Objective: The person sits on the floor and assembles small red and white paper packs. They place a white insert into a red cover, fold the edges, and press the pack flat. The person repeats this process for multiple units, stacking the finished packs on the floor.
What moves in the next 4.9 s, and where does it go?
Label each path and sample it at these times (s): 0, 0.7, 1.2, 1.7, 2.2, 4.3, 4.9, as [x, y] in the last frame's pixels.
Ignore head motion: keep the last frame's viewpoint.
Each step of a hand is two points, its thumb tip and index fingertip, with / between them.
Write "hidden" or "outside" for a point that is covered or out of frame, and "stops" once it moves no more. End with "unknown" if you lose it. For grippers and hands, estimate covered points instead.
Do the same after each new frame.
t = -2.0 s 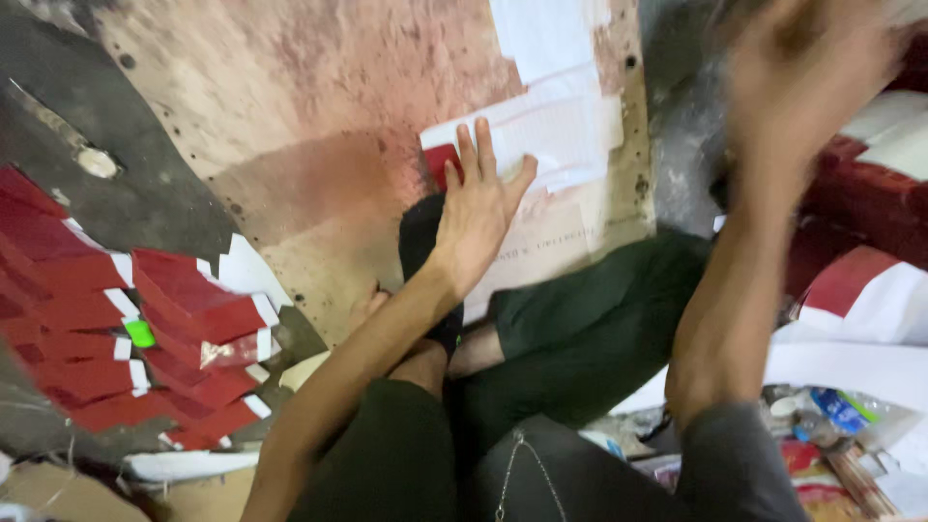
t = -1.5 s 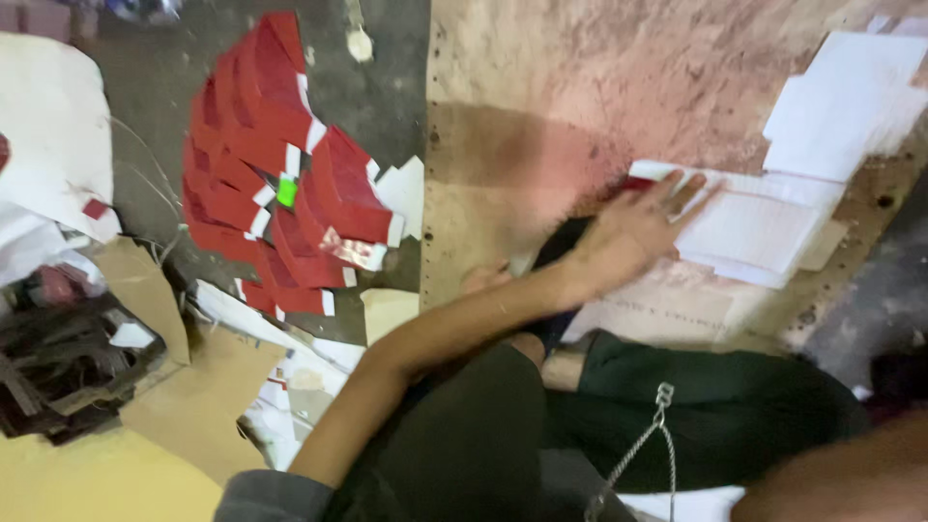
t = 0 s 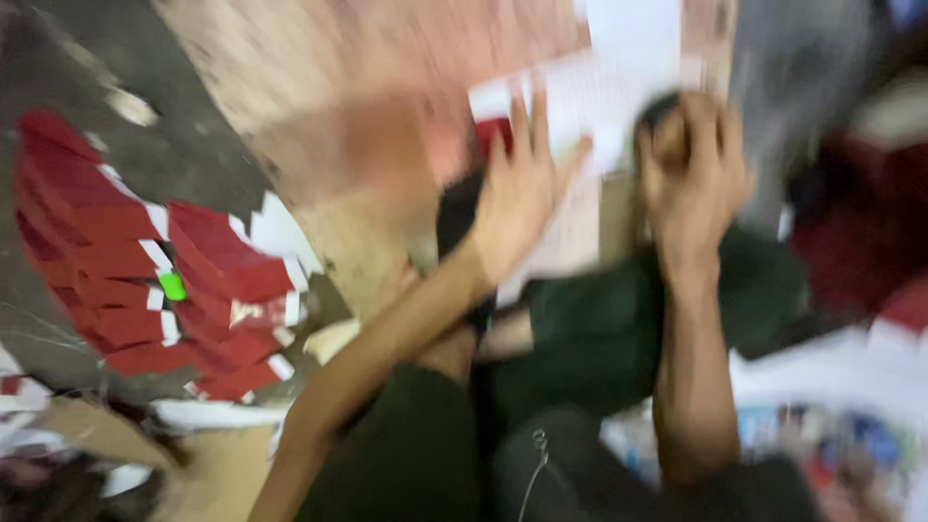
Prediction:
stack of red and white paper blanks: [558, 119] [558, 119] [558, 119] [558, 119] [558, 119] [620, 154] [635, 136]
dark round weight with wooden handle: [673, 133] [702, 109] [741, 151] [621, 134] [744, 101] [850, 55] [850, 55]
left hand: [562, 158]/[592, 123] [574, 189]/[613, 154] [574, 185]/[597, 120] [575, 199]/[565, 107] [554, 178]/[595, 142] [521, 123]/[536, 91] [594, 150]/[630, 39]
right hand: [656, 116]/[690, 81] [666, 133]/[716, 106] [684, 155]/[748, 119] [601, 137]/[645, 99] [691, 145]/[719, 127] [601, 192]/[674, 122] [619, 186]/[646, 169]

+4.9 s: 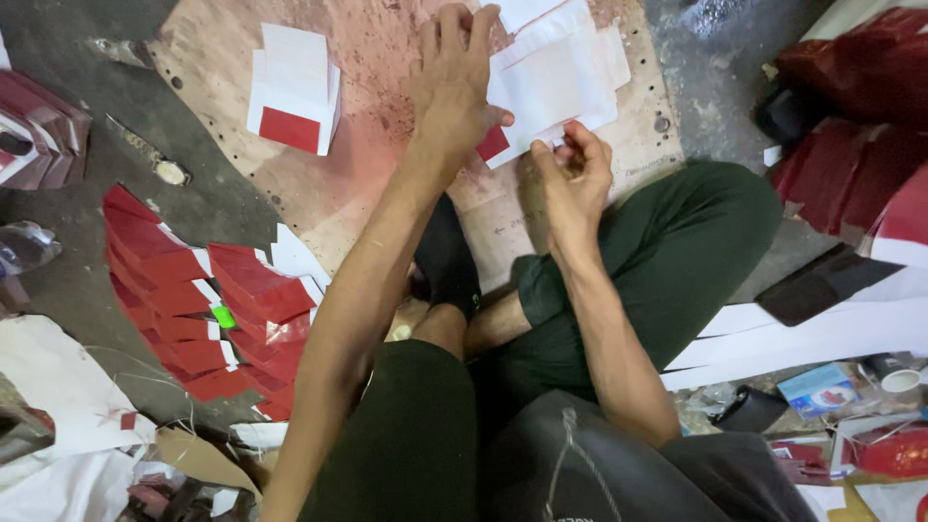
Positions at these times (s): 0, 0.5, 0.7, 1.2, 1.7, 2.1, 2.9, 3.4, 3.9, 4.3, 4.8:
stack of red and white paper blanks: [539, 96] [537, 91] [531, 98] [503, 124] [414, 150] [387, 151] [401, 149] [398, 161] [390, 159] [377, 156] [391, 160]
left hand: [507, 119]/[493, 9] [504, 121]/[493, 6] [503, 123]/[492, 1] [478, 121]/[419, 66] [439, 201]/[429, 157] [416, 203]/[410, 163] [385, 172]/[380, 152] [385, 173]/[388, 162] [393, 188]/[387, 169] [400, 188]/[382, 157] [409, 190]/[401, 166]
right hand: [537, 146]/[563, 124] [540, 150]/[592, 117] [543, 145]/[576, 123] [537, 152]/[556, 135] [466, 177]/[478, 153] [435, 177]/[466, 133] [457, 158]/[461, 136] [468, 172]/[465, 163] [457, 181]/[454, 168] [457, 177]/[456, 159] [460, 166]/[458, 154]

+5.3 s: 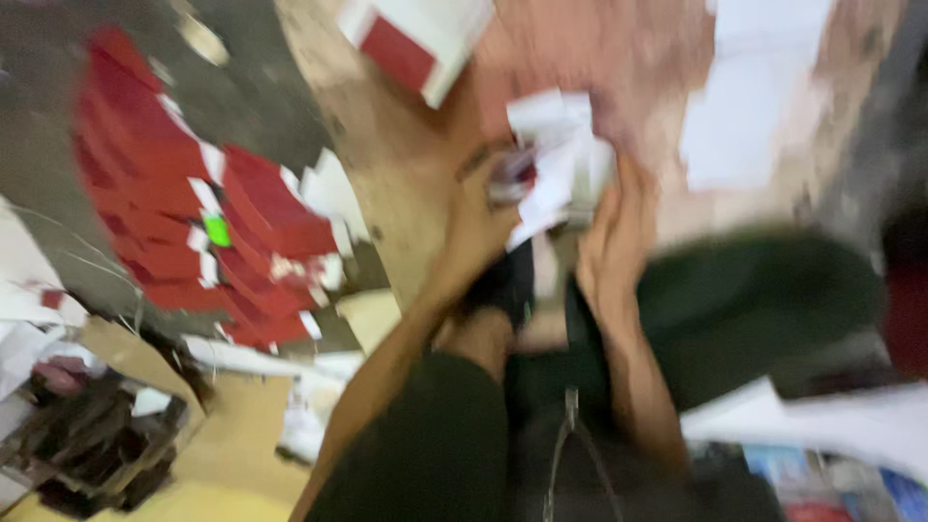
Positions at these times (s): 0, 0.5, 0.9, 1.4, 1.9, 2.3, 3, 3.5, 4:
stack of red and white paper blanks: [551, 177] [539, 163] [540, 190] [534, 164] [548, 169] [549, 177] [516, 166] [509, 130] [527, 161]
left hand: [520, 181]/[509, 140] [512, 178]/[507, 129] [508, 201]/[501, 167] [512, 179]/[507, 137] [516, 188]/[510, 156] [515, 179]/[508, 143] [474, 190]/[468, 152] [465, 180]/[461, 159] [492, 174]/[482, 148]
right hand: [593, 201]/[599, 176] [589, 193]/[588, 161] [585, 222]/[581, 201] [580, 197]/[584, 170] [585, 196]/[593, 162] [588, 213]/[586, 198] [583, 141]/[609, 121] [568, 209]/[579, 195] [569, 190]/[588, 154]

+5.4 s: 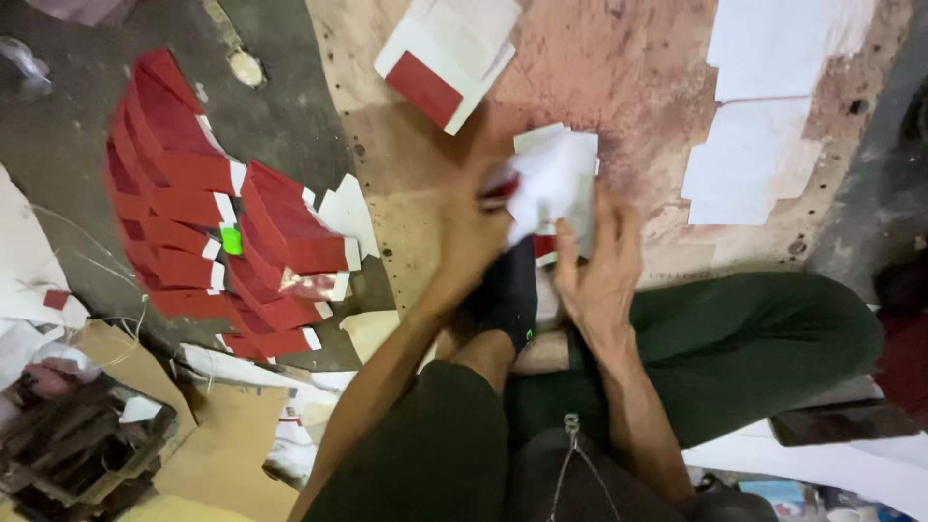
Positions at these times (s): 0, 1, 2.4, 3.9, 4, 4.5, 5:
stack of red and white paper blanks: [544, 186] [504, 167] [523, 170] [520, 169] [504, 155] stops
left hand: [503, 185]/[496, 154] [498, 203]/[496, 186] [505, 193]/[486, 153] [496, 176]/[474, 139] [498, 190]/[480, 159] [463, 179]/[456, 156] [492, 183]/[482, 165]
right hand: [568, 214]/[598, 173] [565, 231]/[566, 211] [557, 214]/[572, 184] [548, 217]/[569, 179] [546, 233]/[558, 206] [569, 320]/[576, 293] [549, 229]/[556, 193]

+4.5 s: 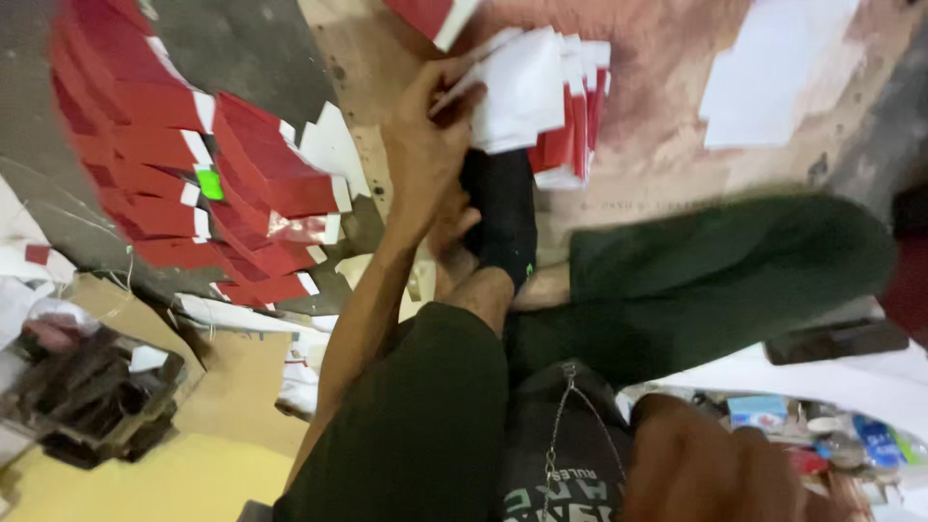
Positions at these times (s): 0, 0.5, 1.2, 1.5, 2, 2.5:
stack of red and white paper blanks: [508, 90] [511, 89] [523, 88] [539, 128] [537, 115] [513, 105]
left hand: [465, 111]/[458, 84] [497, 116]/[486, 96] [502, 106]/[489, 89] [503, 106]/[481, 70] [503, 126]/[489, 104] [512, 141]/[503, 127]
right hand: [578, 267]/[585, 238] [558, 168]/[568, 128] [562, 168]/[571, 136] [568, 151]/[575, 121] [564, 171]/[570, 150] [557, 190]/[569, 161]

